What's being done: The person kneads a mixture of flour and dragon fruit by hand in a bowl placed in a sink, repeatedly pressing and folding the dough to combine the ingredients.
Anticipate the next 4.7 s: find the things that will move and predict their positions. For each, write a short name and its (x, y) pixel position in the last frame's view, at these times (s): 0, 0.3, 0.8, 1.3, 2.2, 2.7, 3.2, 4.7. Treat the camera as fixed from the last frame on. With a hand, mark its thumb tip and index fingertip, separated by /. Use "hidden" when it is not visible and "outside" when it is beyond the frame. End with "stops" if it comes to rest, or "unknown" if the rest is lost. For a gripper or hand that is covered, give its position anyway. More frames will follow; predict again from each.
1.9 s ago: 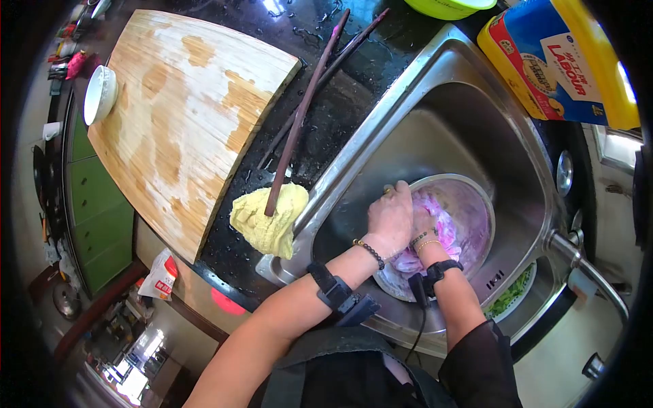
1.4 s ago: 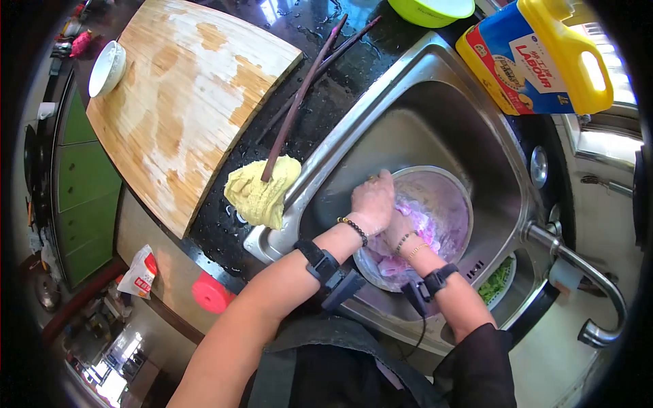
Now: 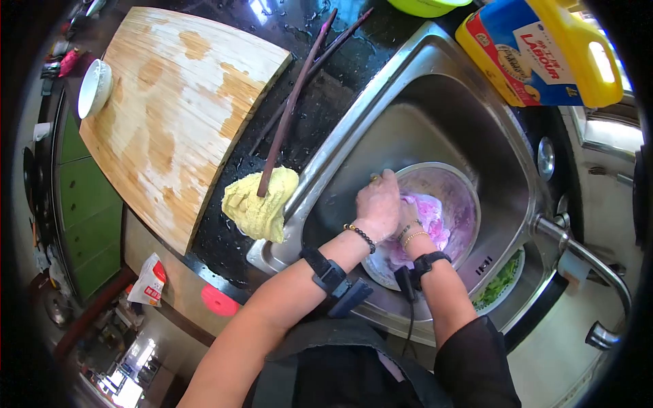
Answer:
pink dragon fruit dough: (421, 222) (417, 219) (424, 240) (411, 228) (411, 225) (408, 237) (413, 241) (415, 237)
right hand: (381, 214)/(387, 211) (406, 202)/(412, 195) (428, 247)/(437, 230) (411, 243)/(420, 239) (401, 237)/(404, 231) (407, 241)/(410, 227) (413, 273)/(422, 271) (388, 262)/(394, 252)

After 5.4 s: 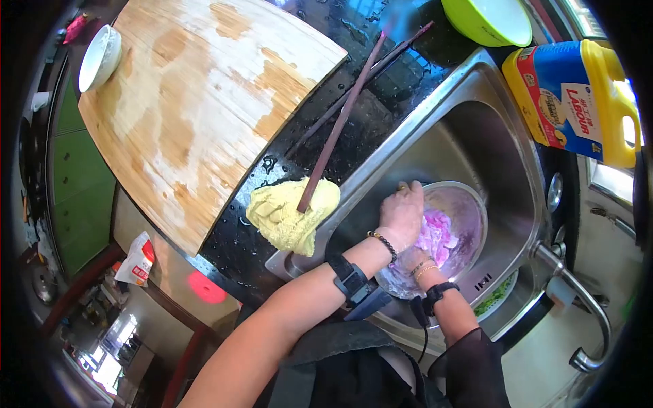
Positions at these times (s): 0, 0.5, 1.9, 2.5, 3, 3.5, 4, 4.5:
pink dragon fruit dough: (432, 237) (432, 235) (425, 242) (430, 237) (427, 252) (438, 256) (451, 258) (449, 255)
right hand: (392, 252)/(395, 241) (384, 225)/(387, 211) (408, 261)/(407, 259) (418, 245)/(417, 242) (416, 278)/(422, 273) (434, 281)/(433, 273) (437, 277)/(437, 275) (430, 278)/(431, 276)

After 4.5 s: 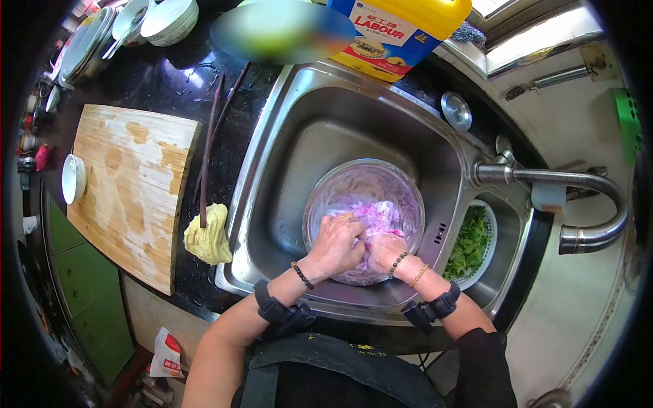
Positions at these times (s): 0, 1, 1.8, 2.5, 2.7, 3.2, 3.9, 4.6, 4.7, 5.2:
left hand: (359, 242)/(360, 238) outside (381, 274)/(386, 275) (357, 251)/(358, 244) (357, 251)/(356, 247) (345, 244)/(343, 249) (337, 247)/(344, 239) (353, 263)/(352, 261) (350, 261)/(348, 262) outside
right hand: (371, 252)/(375, 251) (361, 256)/(376, 256) (362, 259)/(377, 259) (365, 264)/(367, 262) (364, 264)/(365, 261) (362, 262)/(370, 258) (364, 268)/(359, 261) (373, 266)/(367, 265) (383, 250)/(373, 258) (367, 251)/(367, 249)

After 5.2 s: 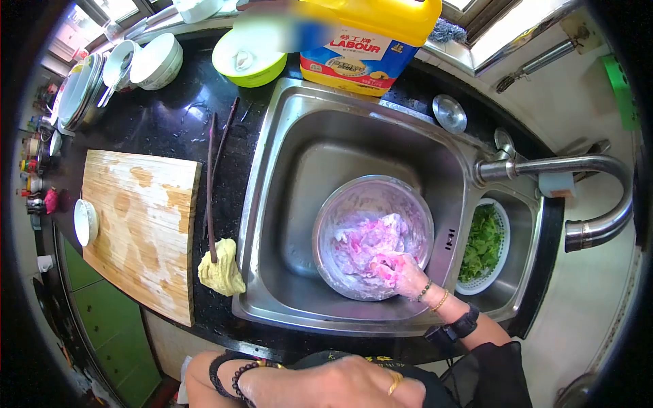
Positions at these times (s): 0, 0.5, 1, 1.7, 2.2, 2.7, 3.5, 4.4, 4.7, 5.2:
left hand: outside outside (356, 265)/(352, 265) (343, 256)/(345, 253) (351, 268)/(350, 273) (325, 225)/(314, 225) (323, 226)/(315, 227) (319, 229)/(313, 226) stops
right hand: (376, 267)/(376, 266) (380, 267)/(379, 267) (378, 254)/(371, 257) (364, 270)/(361, 254) (368, 269)/(364, 263) (344, 246)/(341, 240) (373, 279)/(367, 270) (352, 231)/(354, 214) (382, 227)/(387, 214) (370, 258)/(376, 241)

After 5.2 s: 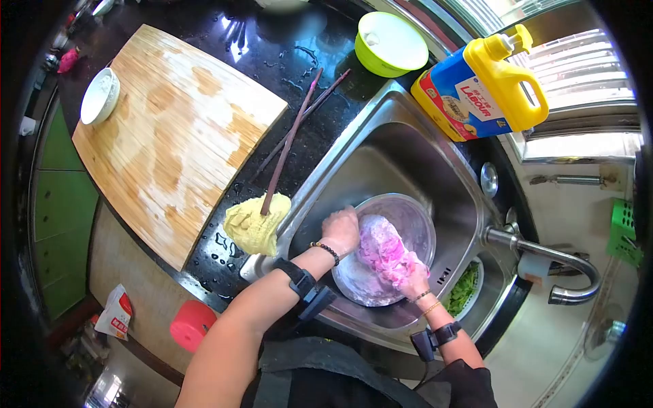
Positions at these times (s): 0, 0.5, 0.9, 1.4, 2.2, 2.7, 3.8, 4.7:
pink dragon fruit dough: (386, 251) (374, 248) (370, 249) (365, 256) (371, 260) (373, 251) (394, 270) (378, 242)
right hand: (391, 266)/(395, 254) (350, 273)/(359, 265) (354, 274)/(361, 260) (352, 228)/(360, 218) (351, 275)/(361, 277) (354, 241)/(353, 233) (385, 292)/(391, 284) (353, 238)/(353, 232)

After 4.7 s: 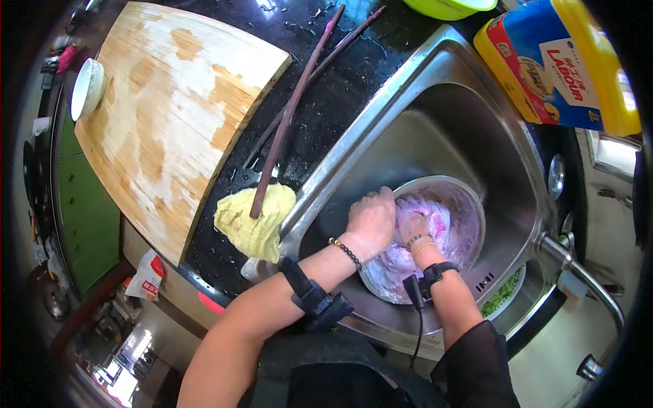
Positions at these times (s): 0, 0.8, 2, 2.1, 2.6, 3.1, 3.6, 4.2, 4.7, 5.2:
pink dragon fruit dough: (417, 231) (416, 233) (423, 246) (420, 240) (417, 233) (423, 248) (414, 258) (411, 254) (414, 238) (415, 243)
right hand: (389, 223)/(390, 214) (408, 212)/(408, 207) (413, 262)/(428, 254) (405, 260)/(418, 252) (383, 243)/(389, 239) (405, 242)/(412, 234) (409, 252)/(415, 241) (408, 273)/(408, 261) (405, 237)/(403, 235) (424, 244)/(439, 230)

